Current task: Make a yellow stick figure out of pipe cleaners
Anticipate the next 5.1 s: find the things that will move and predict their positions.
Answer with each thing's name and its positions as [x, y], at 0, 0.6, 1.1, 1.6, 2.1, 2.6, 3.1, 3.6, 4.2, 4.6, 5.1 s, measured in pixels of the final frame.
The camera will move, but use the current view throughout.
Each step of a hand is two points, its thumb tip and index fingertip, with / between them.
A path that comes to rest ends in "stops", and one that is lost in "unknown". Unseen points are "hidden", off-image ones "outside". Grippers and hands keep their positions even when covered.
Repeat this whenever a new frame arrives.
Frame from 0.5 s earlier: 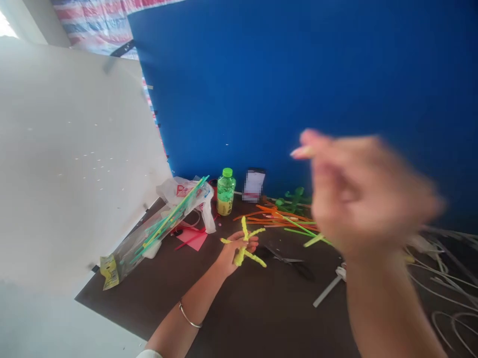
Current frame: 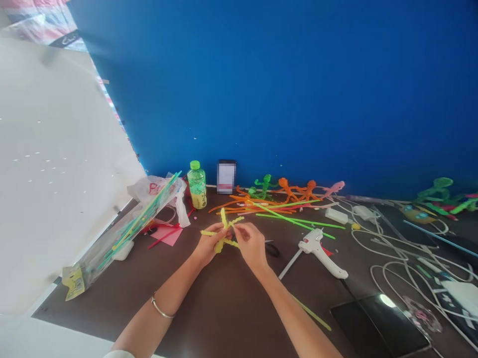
yellow pipe cleaner stick figure: [223, 235] [230, 236] [229, 235] [227, 235] [227, 240] [228, 246] [228, 248] [221, 238] [221, 237] [221, 238] [225, 246]
long yellow pipe cleaner: [288, 293] [293, 291] [286, 293] [259, 279] [243, 241] [271, 268] [240, 227] [278, 246] [275, 253] [274, 247] [238, 231]
left hand: [226, 230]/[227, 226] [232, 235]/[231, 229] [231, 232]/[233, 231] [229, 231]/[232, 232] [230, 232]/[231, 239] [232, 237]/[236, 243] [235, 240]/[235, 244] [228, 231]/[229, 235] [224, 229]/[225, 227] [226, 229]/[227, 237] [233, 237]/[232, 244]
right hand: [236, 228]/[233, 228] [237, 235]/[233, 236] [236, 233]/[234, 235] [235, 233]/[231, 234] [235, 236]/[234, 237] [239, 243]/[237, 250] [240, 235]/[242, 239] [232, 232]/[229, 237] [235, 235]/[228, 236] [235, 239]/[226, 239] [239, 229]/[239, 233]

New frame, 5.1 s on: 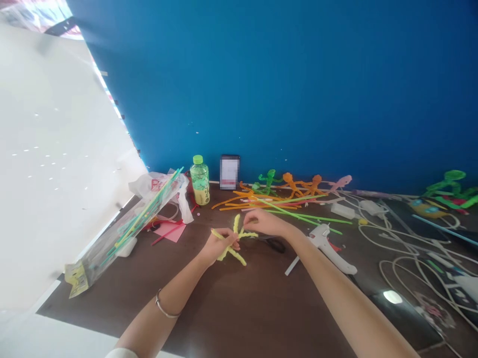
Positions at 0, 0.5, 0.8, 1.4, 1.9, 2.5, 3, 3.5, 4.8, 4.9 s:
yellow pipe cleaner stick figure: [231, 243] [222, 235] [226, 240] [226, 240] [223, 238] [228, 243] [227, 244] [232, 248] stops
long yellow pipe cleaner: [243, 227] [269, 226] [281, 230] [276, 214] [278, 233] [282, 241] [282, 239] [290, 240] stops
left hand: [239, 233]/[237, 240] [230, 226]/[229, 233] [233, 229]/[235, 237] [235, 229]/[233, 237] [228, 223]/[230, 228] [237, 230]/[237, 237] [235, 231]/[234, 241] [244, 239]/[241, 246] [243, 238]/[240, 246] [246, 243]/[241, 250]
right hand: [244, 225]/[245, 229] [234, 233]/[231, 240] [242, 230]/[241, 234] [239, 221]/[237, 227] [243, 228]/[234, 227] [249, 237]/[240, 234] [252, 239]/[240, 239] [251, 233]/[252, 236] [251, 236]/[249, 240] [251, 236]/[250, 240]

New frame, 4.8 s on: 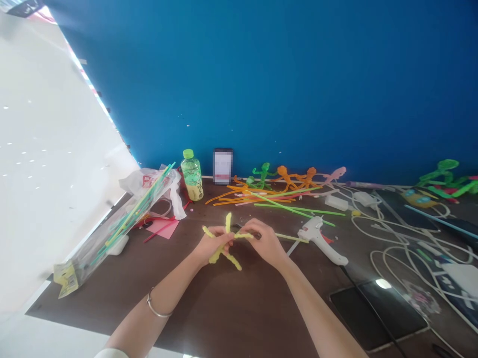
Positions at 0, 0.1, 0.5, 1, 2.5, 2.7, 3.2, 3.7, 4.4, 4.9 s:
long yellow pipe cleaner: [279, 236] [281, 235] [280, 232] [280, 251] [273, 240] [273, 239] [283, 239] [245, 234] [266, 231] [270, 231]
left hand: [235, 233]/[232, 241] [238, 237]/[233, 245] [235, 231]/[231, 238] [226, 225]/[226, 230] [229, 226]/[232, 230] [229, 227]/[229, 232] [238, 239]/[237, 243] [238, 243]/[235, 246] [231, 229]/[230, 233] [229, 232]/[227, 238]

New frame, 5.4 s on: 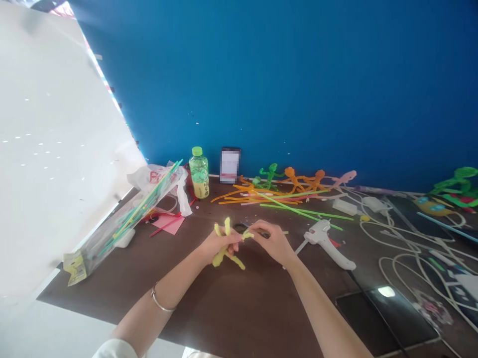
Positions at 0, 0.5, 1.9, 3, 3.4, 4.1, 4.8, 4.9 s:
long yellow pipe cleaner: [284, 233] [243, 228] [244, 230] [242, 228] [247, 233] [279, 234] [245, 227] [245, 226]
left hand: [242, 235]/[240, 241] [240, 228]/[239, 233] [236, 230]/[236, 236] [233, 225]/[233, 231] [240, 235]/[237, 241] [235, 226]/[234, 232] [238, 229]/[241, 227] [237, 229]/[240, 223]

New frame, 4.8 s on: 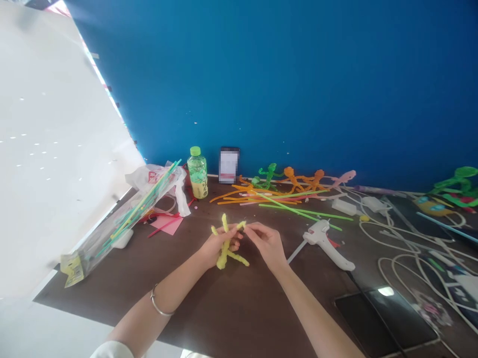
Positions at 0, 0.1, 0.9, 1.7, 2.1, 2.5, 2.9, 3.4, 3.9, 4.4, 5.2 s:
long yellow pipe cleaner: [243, 227] [243, 226] [245, 235] [237, 227] [242, 233] [246, 238] [241, 232] [235, 228] [242, 237] [238, 233] [243, 237]
left hand: [236, 229]/[239, 227] [235, 229]/[238, 223] [240, 235]/[237, 240] [234, 226]/[233, 228] [237, 233]/[236, 235] [247, 242]/[243, 245] [241, 231]/[239, 237] [233, 227]/[233, 233] [238, 237]/[237, 242] [239, 234]/[237, 240] [242, 239]/[241, 247]

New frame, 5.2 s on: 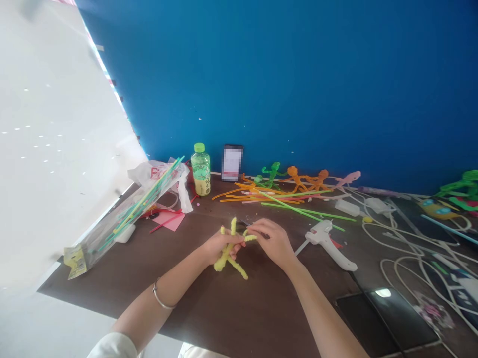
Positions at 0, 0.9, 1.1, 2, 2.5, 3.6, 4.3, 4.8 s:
yellow pipe cleaner stick figure: [229, 249] [230, 246] [229, 242] [232, 251] [232, 242] [234, 252] [227, 237] [233, 253]
long yellow pipe cleaner: [246, 235] [246, 231] [238, 228] [249, 235] [245, 227] [249, 238] [238, 228] [248, 239]
left hand: [245, 237]/[244, 245] [246, 232]/[244, 240] [239, 225]/[238, 235] [250, 241]/[248, 250] [242, 231]/[241, 234] [248, 245]/[247, 252] [236, 225]/[236, 231] [247, 248]/[247, 254]
right hand: [252, 229]/[248, 231] [252, 231]/[249, 233] [244, 237]/[239, 236] [254, 229]/[251, 233] [252, 229]/[246, 231] [253, 232]/[252, 237] [248, 232]/[241, 233] [251, 234]/[251, 239]

